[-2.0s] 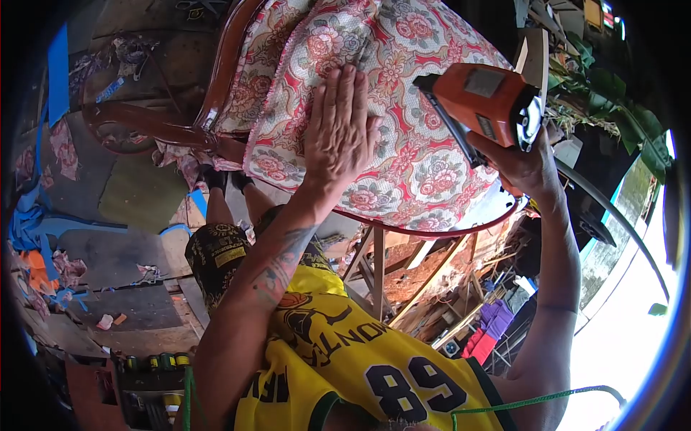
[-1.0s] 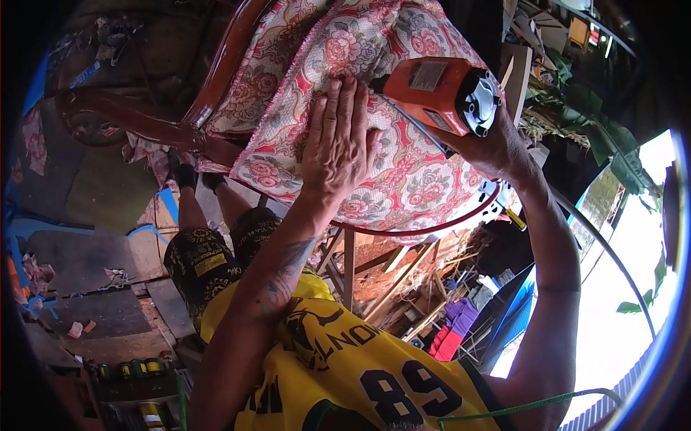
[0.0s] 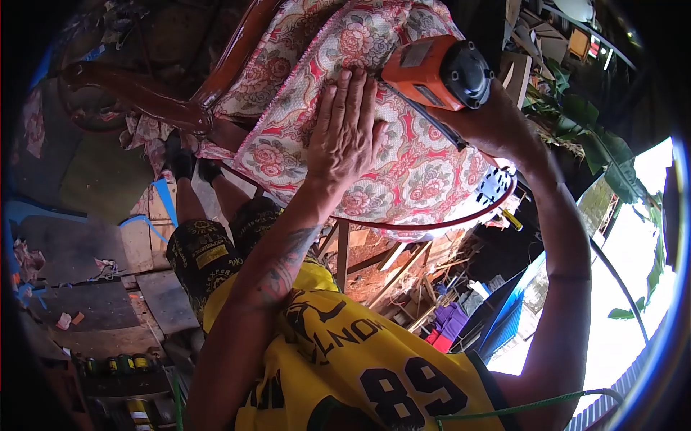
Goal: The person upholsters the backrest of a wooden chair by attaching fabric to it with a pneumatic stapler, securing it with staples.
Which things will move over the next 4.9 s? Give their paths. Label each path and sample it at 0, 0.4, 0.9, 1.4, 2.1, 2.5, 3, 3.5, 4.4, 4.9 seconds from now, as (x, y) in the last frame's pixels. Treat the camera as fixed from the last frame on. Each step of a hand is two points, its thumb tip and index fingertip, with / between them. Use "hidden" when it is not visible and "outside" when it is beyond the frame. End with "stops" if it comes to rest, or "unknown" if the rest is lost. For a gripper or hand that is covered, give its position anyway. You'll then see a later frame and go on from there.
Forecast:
orange pneumatic stapler: (432, 75) (472, 92) (442, 102) (432, 100) (430, 99) (476, 126) (432, 127) (417, 125) (451, 129) (426, 143)
floral backrest fabric: (393, 140) (394, 141) (389, 143) (386, 145) (383, 148) (385, 154) (378, 157) (370, 155) (373, 156) (368, 161)
red air hose: (432, 226) (434, 236) (426, 237) (420, 235) (424, 236) (421, 254) (412, 249) (402, 248) (406, 253) (402, 259)
right hand: (430, 115)/(430, 84) (457, 128)/(464, 95) (432, 136)/(434, 106) (424, 137)/(427, 97) (429, 131)/(431, 110) (465, 164)/(464, 144) (419, 159)/(422, 126) (406, 153)/(406, 122) (429, 156)/(437, 121) (408, 176)/(415, 138)

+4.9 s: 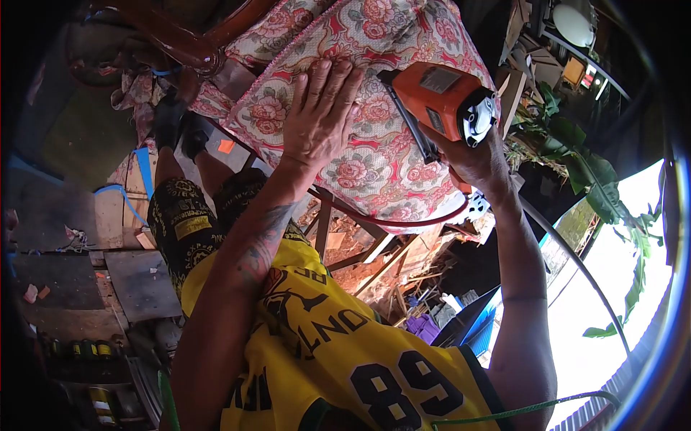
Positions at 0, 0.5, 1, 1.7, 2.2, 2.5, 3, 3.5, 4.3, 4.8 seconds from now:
orange pneumatic stapler: (441, 102) (417, 98) (411, 91) (451, 170) (454, 189) (461, 192) (452, 183) (454, 175) (402, 112) (394, 110)
floral backrest fabric: (375, 124) (369, 125) (378, 120) (392, 112) (419, 113) (440, 110) (394, 113) (383, 124) (364, 131) (363, 135)
red air hose: (408, 224) (398, 221) (400, 222) (380, 258) (375, 268) (381, 279) (381, 251) (416, 255) (388, 231) (381, 230)
right hand: (421, 133)/(430, 98) (407, 125)/(408, 97) (400, 118)/(402, 97) (438, 192)/(428, 174) (433, 209)/(438, 193) (436, 212)/(445, 199) (438, 210)/(435, 189) (440, 200)/(442, 182) (397, 146)/(398, 125) (385, 140)/(389, 122)

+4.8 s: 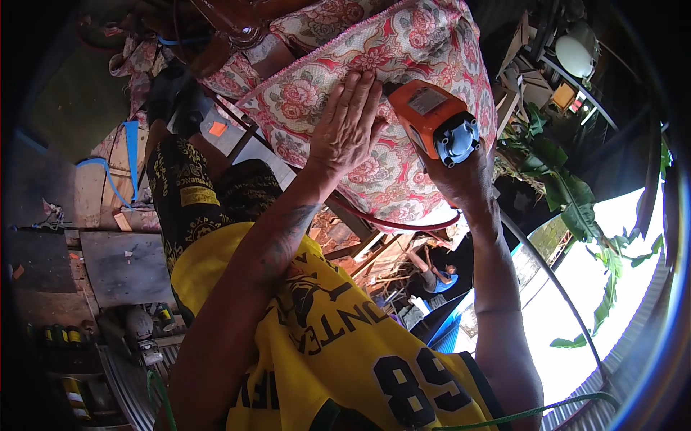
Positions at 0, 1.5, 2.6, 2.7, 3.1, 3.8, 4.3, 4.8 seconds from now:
orange pneumatic stapler: (430, 119) (432, 142) (412, 125) (413, 124) (459, 193) (399, 231) (403, 244) (387, 259)
floral backrest fabric: (389, 135) (380, 142) hidden hidden (387, 139) (410, 142) (412, 147) (419, 151)
red air hose: (405, 226) (395, 248) (387, 243) (385, 242) (377, 260) (374, 292) (380, 293) hidden
left hand: (386, 123)/(376, 82) (372, 124)/(364, 87) unknown
right hand: (418, 144)/(423, 128) (416, 166)/(421, 143) (398, 145)/(400, 122) (399, 146)/(402, 127) (429, 220)/(432, 200) (382, 248)/(385, 237) (388, 258)/(389, 249) (374, 276)/(377, 269)

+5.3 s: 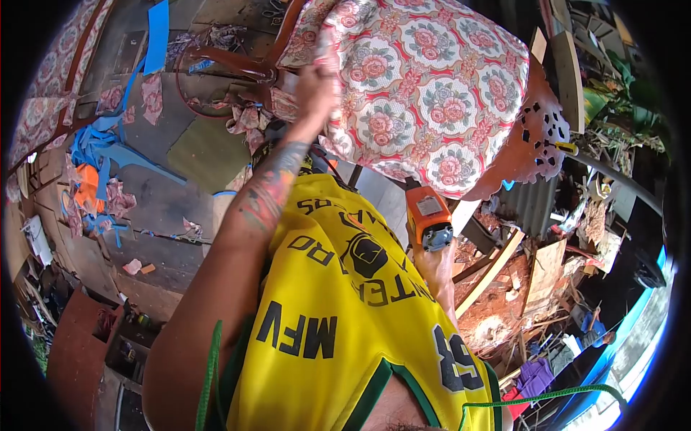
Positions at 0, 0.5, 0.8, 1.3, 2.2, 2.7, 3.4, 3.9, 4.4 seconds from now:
orange pneumatic stapler: (428, 215) (427, 212) (430, 218) (433, 230) (439, 220) (460, 191) (374, 77) (357, 72) (354, 75)
floral backrest fabric: (421, 92) (428, 87) (428, 88) (422, 89) (415, 99) (398, 91) (362, 93) (358, 95) (355, 93)
red air hose: hidden hidden hidden hidden hidden (410, 253) (382, 152) (370, 153) (363, 155)
left hand: (334, 67)/(330, 73) (349, 90)/(339, 83) (347, 90)/(336, 85) (341, 82)/(334, 80) (320, 89)/(317, 86) (380, 85)/(361, 59) (363, 91)/(332, 74) (356, 94)/(333, 78) (356, 96)/(334, 79)
right hand: (412, 232)/(417, 225) (410, 227)/(418, 219) (417, 237)/(423, 230) (423, 248)/(429, 241) (421, 233)/(430, 220) (450, 225)/(435, 199) (378, 100)/(372, 86) (361, 94)/(359, 85) (360, 98)/(357, 89)

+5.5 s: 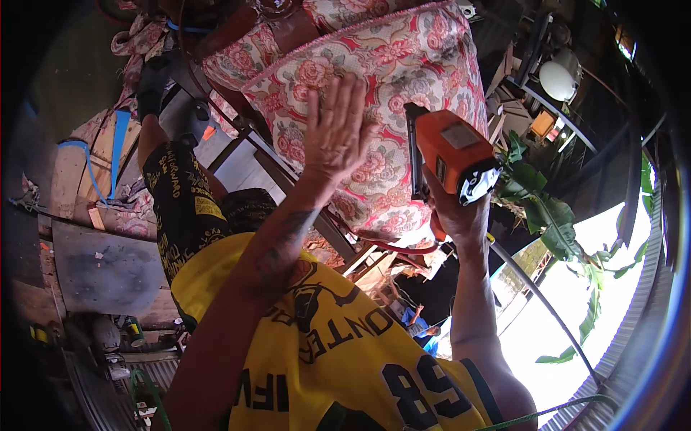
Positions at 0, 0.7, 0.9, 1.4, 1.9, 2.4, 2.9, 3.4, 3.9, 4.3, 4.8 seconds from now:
orange pneumatic stapler: (452, 153) (444, 223) (447, 215) (451, 201) (402, 157) (368, 126) (364, 115) (434, 194) (420, 289) (427, 304) (435, 314)
floral backrest fabric: (383, 124) (437, 136) (433, 137) (394, 130) (366, 126) (362, 118) (358, 111) (369, 125) (394, 148) (443, 166) (439, 156)
red air hose: (394, 249) (374, 303) (369, 291) (386, 252) (373, 244) (365, 236) (370, 235) (381, 256) (370, 315) hidden hidden
left hand: (370, 117)/(349, 75) (401, 133)/(411, 110) (390, 134)/(405, 113) (355, 95)/(366, 71) (353, 133)/(352, 96) unknown
right hand: (423, 170)/(437, 146) (411, 230)/(420, 219) (416, 224)/(426, 213) (427, 213)/(433, 194) (395, 175)/(401, 163) (385, 153)/(392, 143) (383, 150)/(388, 141) (408, 204)/(417, 182) (386, 276)/(394, 259) (386, 273)/(392, 261) (384, 281)/(394, 268)

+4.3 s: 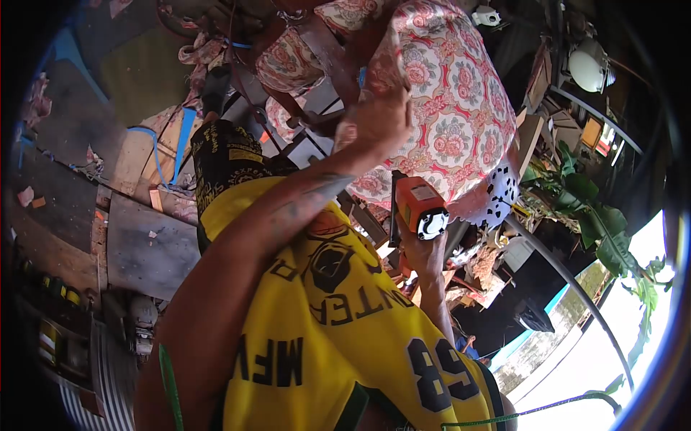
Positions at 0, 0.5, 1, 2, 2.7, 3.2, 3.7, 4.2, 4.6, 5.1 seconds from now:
orange pneumatic stapler: (419, 208) (435, 231) (436, 250) (418, 267) (532, 152) (532, 156) (520, 164) stops
floral backrest fabric: (437, 108) (444, 113) (430, 115) (399, 99) (421, 105) (429, 111) (432, 134) (423, 138) (403, 149) (408, 147)
yellow-handled screwdriver: (518, 209) (518, 209) (518, 209) (518, 209) (518, 209) (518, 209) (493, 219) (441, 237) (340, 130) (376, 124)
left hand: (406, 99)/(396, 97) (365, 76)/(363, 70) (350, 67)/(345, 66) (324, 53)/(315, 56) (358, 90)/(343, 64) (384, 100)/(375, 68) (401, 131)/(399, 111) (378, 72)/(413, 95) (388, 80)/(394, 77) (384, 76)/(401, 79)
right hand: (400, 220)/(407, 209) (400, 231)/(410, 218) (392, 245)/(399, 235) (381, 269)/(386, 256) (480, 116)/(496, 119) (468, 120)/(489, 124) (509, 203)/(513, 196) (439, 247)/(435, 238) (340, 144)/(337, 143) (371, 136)/(370, 139)

